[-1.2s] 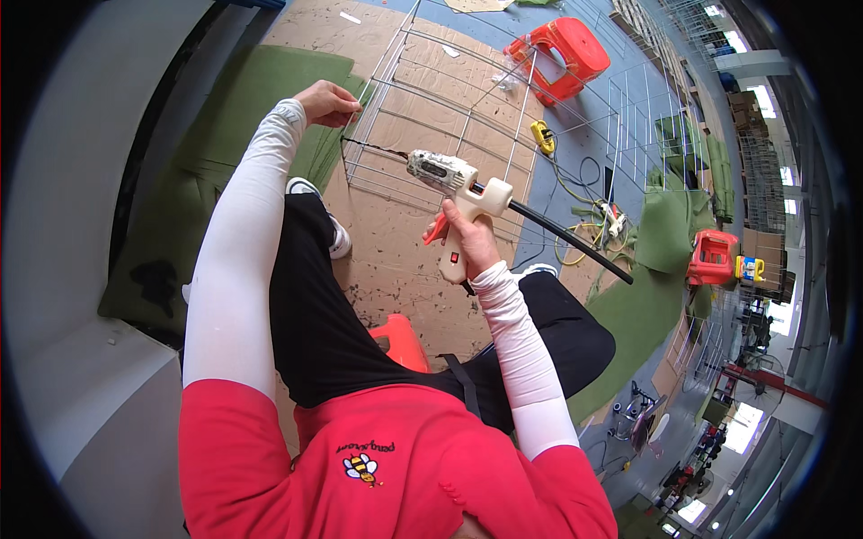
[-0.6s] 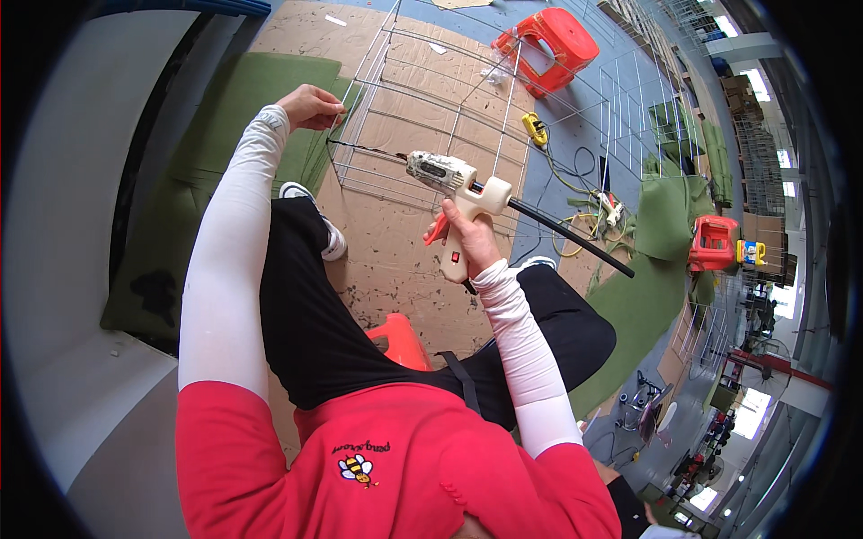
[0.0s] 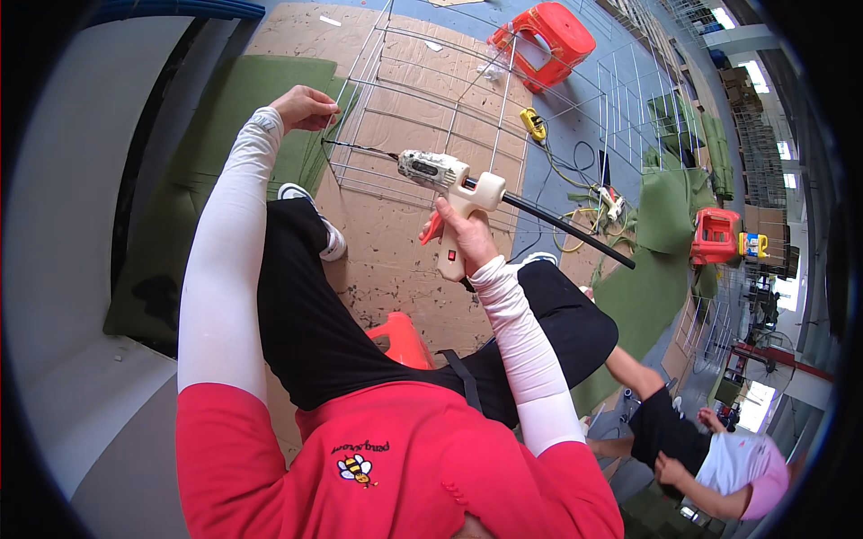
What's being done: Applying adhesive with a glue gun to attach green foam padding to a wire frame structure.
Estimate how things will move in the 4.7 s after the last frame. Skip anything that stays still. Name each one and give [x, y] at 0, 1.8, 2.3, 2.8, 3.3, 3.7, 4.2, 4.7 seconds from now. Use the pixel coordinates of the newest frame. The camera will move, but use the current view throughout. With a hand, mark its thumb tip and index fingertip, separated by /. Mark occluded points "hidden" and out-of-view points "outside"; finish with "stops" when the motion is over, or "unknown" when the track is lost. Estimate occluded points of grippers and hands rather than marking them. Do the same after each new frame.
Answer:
white hot glue gun: [458, 189] [464, 190] [467, 192] [470, 192] [474, 194] [477, 197] stops
right hand: [441, 200]/[436, 212] [444, 202]/[442, 210] [451, 202]/[445, 213] [453, 203]/[448, 214] [459, 204]/[454, 217] [463, 207]/[456, 221] stops

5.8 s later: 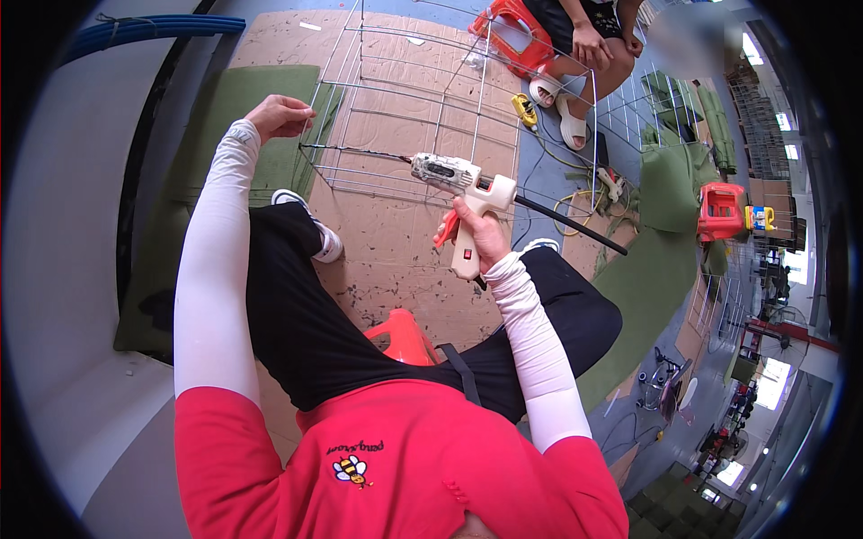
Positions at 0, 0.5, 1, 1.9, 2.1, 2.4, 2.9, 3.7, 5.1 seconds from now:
white hot glue gun: [469, 190] [471, 191] [476, 191] [485, 195] [488, 196] [491, 198] [493, 200] [498, 201] [508, 203]
right hand: [455, 201]/[450, 213] [459, 202]/[452, 215] [463, 202]/[457, 215] [472, 205]/[465, 221] [476, 206]/[469, 221] [479, 207]/[470, 222] [483, 209]/[474, 223] [489, 208]/[476, 227] [496, 213]/[489, 224]

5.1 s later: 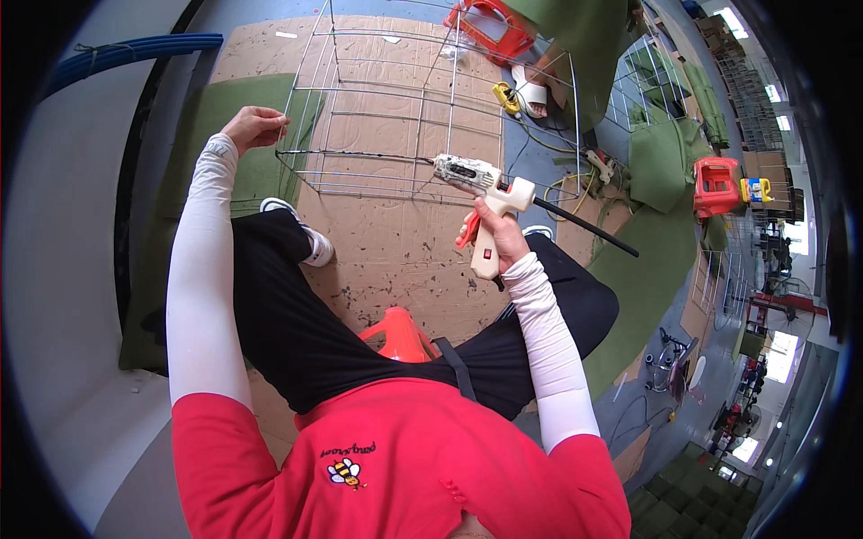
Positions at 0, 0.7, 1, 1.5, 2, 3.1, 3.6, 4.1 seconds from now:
white hot glue gun: [489, 191] [501, 195] [505, 196] [509, 198] [515, 199] [521, 202] [528, 204] [532, 206]
right hand: [478, 202]/[472, 214] [488, 204]/[482, 218] [493, 205]/[485, 220] [498, 206]/[490, 223] [504, 207]/[494, 222] [512, 209]/[502, 223] [520, 211]/[506, 230] [524, 213]/[512, 231]

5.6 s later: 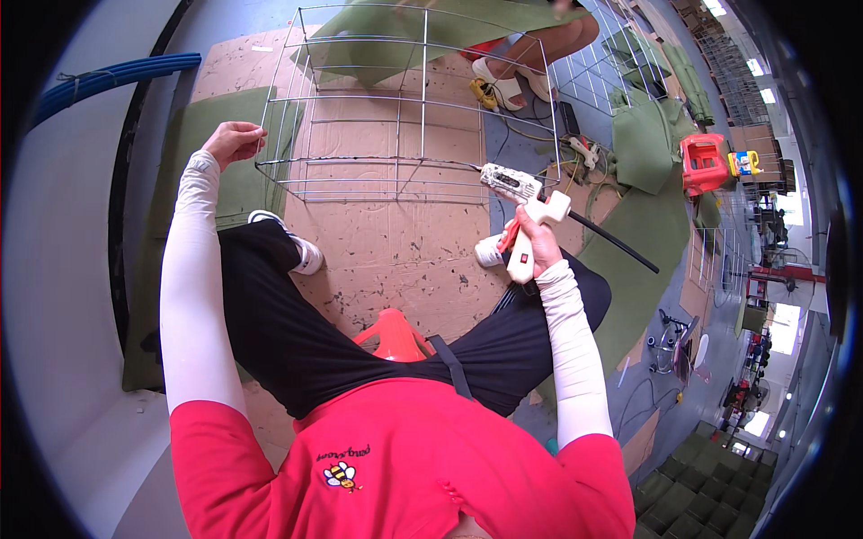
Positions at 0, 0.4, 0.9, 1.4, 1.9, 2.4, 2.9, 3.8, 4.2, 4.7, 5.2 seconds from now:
white hot glue gun: [530, 201] [534, 203] [538, 204] [529, 199] [537, 201] [543, 203] [547, 203] [556, 205] [558, 205] [562, 206] hidden
right hand: [522, 207]/[511, 226] [526, 209]/[516, 225] [529, 209]/[520, 221] [520, 204]/[513, 218] [526, 209]/[518, 222] [531, 210]/[524, 223] [537, 209]/[529, 224] [544, 212]/[537, 222] stops

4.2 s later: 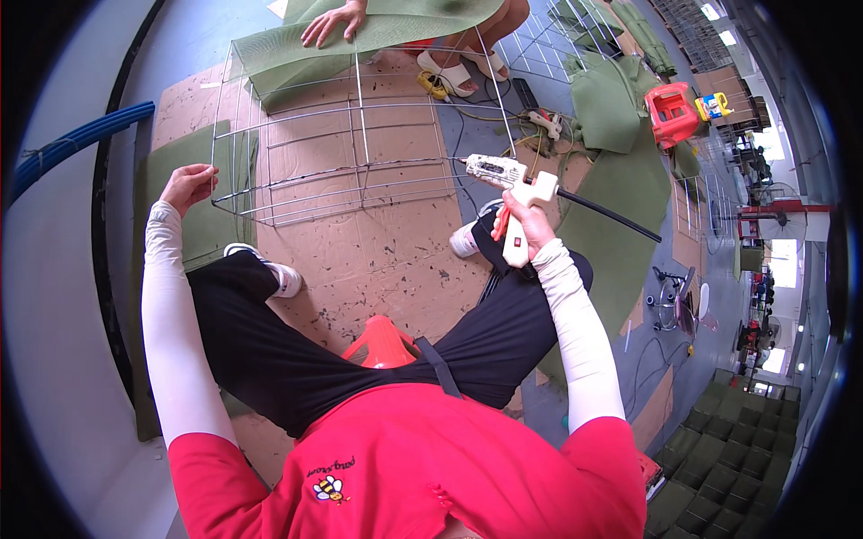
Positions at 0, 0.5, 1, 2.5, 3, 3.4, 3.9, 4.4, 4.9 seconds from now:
white hot glue gun: [518, 183] [522, 183] hidden [531, 184] [536, 185] [540, 185] [546, 185] [552, 184] [558, 186]

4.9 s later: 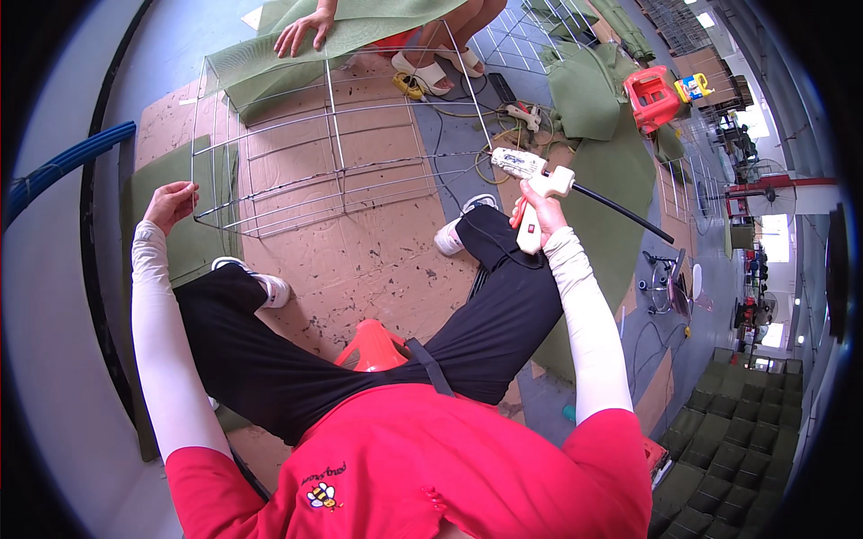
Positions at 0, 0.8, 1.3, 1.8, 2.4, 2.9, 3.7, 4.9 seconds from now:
white hot glue gun: [537, 177] [542, 176] [543, 177] [539, 179] [545, 183] [550, 194] [568, 130] [531, 117]
green foam padding sheet: [318, 47] [318, 47] [318, 47] [318, 47] [318, 47] [318, 47] [306, 73] [351, 43]
left hand: [191, 183]/[196, 186] [191, 182]/[196, 185] [191, 182]/[196, 185] [191, 184]/[197, 187] [166, 135]/[169, 137] [253, 21]/outside [232, 176]/[246, 146] [223, 99]/[241, 76]
right hand: [524, 180]/[521, 201] [528, 181]/[525, 199] [530, 182]/[526, 200] [528, 182]/[524, 202] [534, 186]/[526, 205] [548, 202]/[531, 218] [561, 136]/[543, 115] [504, 110]/[504, 118]

